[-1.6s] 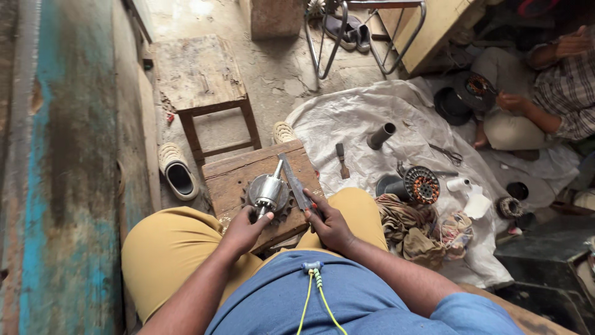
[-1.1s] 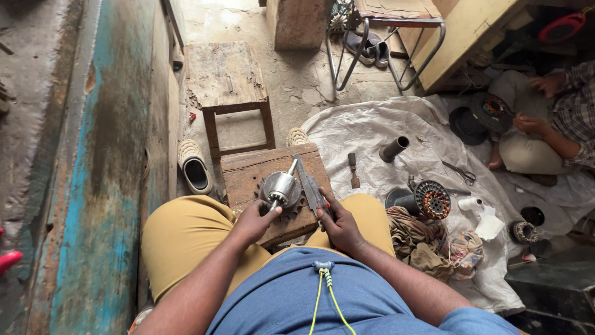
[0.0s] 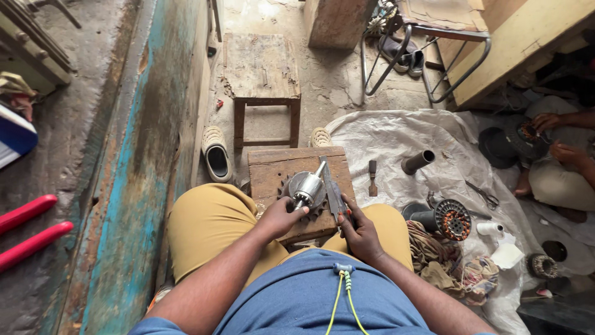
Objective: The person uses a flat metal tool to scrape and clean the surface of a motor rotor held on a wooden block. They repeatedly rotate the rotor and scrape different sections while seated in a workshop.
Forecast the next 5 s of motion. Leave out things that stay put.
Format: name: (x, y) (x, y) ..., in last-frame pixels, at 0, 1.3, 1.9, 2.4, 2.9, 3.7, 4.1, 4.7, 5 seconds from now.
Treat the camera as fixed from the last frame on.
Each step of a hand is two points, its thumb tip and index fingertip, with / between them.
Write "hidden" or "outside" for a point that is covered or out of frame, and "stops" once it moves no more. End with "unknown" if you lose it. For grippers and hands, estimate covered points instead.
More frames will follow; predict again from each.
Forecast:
flat metal scraper blade with dark handle: (341, 207) (324, 202) (326, 194) (327, 195) (332, 190) stops
right hand: (340, 217)/(343, 194) (324, 213)/(317, 189) (326, 202)/(322, 180) (323, 203)/(319, 180) (326, 200)/(325, 176) (326, 200)/(323, 176) (326, 195)/(322, 171) (326, 196)/(325, 171) (322, 198)/(321, 173)

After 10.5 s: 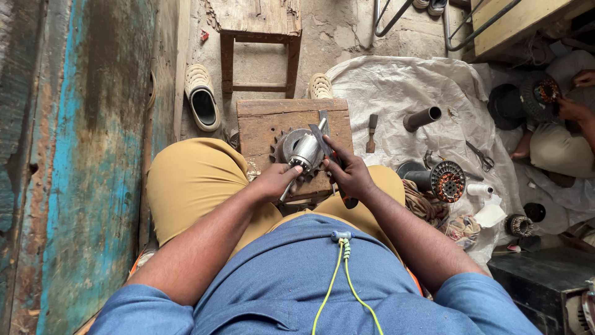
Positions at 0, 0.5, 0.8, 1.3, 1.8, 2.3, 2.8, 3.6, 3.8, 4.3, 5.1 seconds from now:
right hand: (326, 164)/(326, 137) (317, 164)/(313, 137) (318, 160)/(316, 134) (319, 159)/(316, 132) (316, 163)/(315, 136) (318, 162)/(317, 137) (327, 160)/(329, 133) (317, 156)/(315, 130) (320, 161)/(315, 136) stops

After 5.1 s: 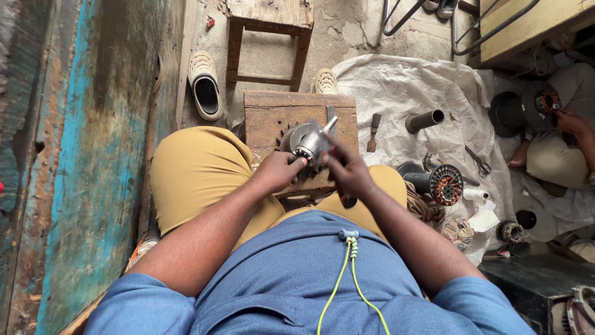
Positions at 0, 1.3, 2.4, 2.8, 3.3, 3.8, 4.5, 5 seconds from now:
flat metal scraper blade with dark handle: (331, 155) (333, 148) (328, 159) (327, 159) (336, 148) (323, 164) (324, 163) (334, 152)
left hand: (304, 162)/(298, 171) (305, 163)/(300, 171) (301, 164)/(291, 163) (300, 154)/(298, 172) (302, 160)/(296, 166) (301, 158)/(295, 164) (300, 156)/(295, 162) (301, 161)/(294, 158)

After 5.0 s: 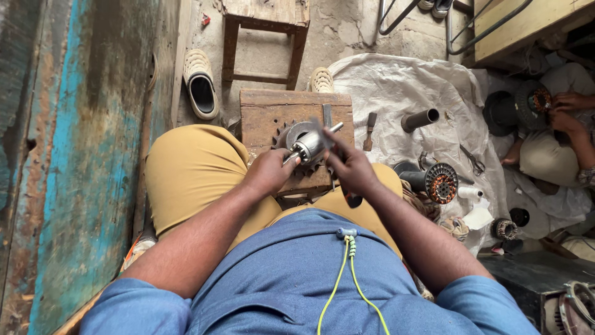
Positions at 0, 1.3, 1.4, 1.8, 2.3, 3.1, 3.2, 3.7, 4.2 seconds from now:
flat metal scraper blade with dark handle: (332, 153) (336, 151) (332, 157) (330, 153) (334, 145) (331, 170) (330, 171) (332, 173) (338, 164)
right hand: (325, 160)/(325, 133) (327, 158)/(330, 130) (325, 160)/(326, 131) (325, 156)/(327, 127) (328, 152)/(330, 123) (323, 167)/(318, 141) (321, 170)/(315, 145) (324, 170)/(316, 147) (331, 165)/(326, 143)

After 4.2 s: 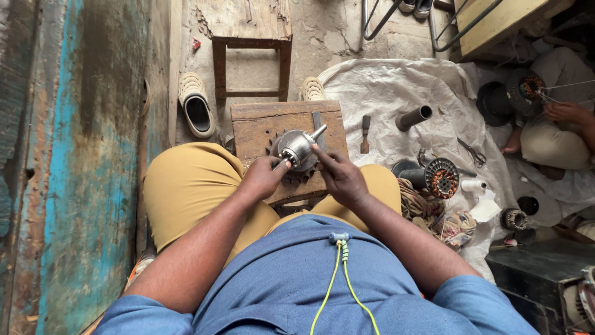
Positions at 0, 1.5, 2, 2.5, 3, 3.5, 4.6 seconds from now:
flat metal scraper blade with dark handle: (326, 163) (324, 159) (317, 163) (311, 168) (311, 168) (319, 159) (309, 165)
right hand: (319, 165)/(312, 144) (318, 164)/(309, 142) (314, 169)/(305, 149) (309, 174)/(295, 154) (308, 170)/(295, 151) (314, 165)/(303, 144) (306, 169)/(293, 149)

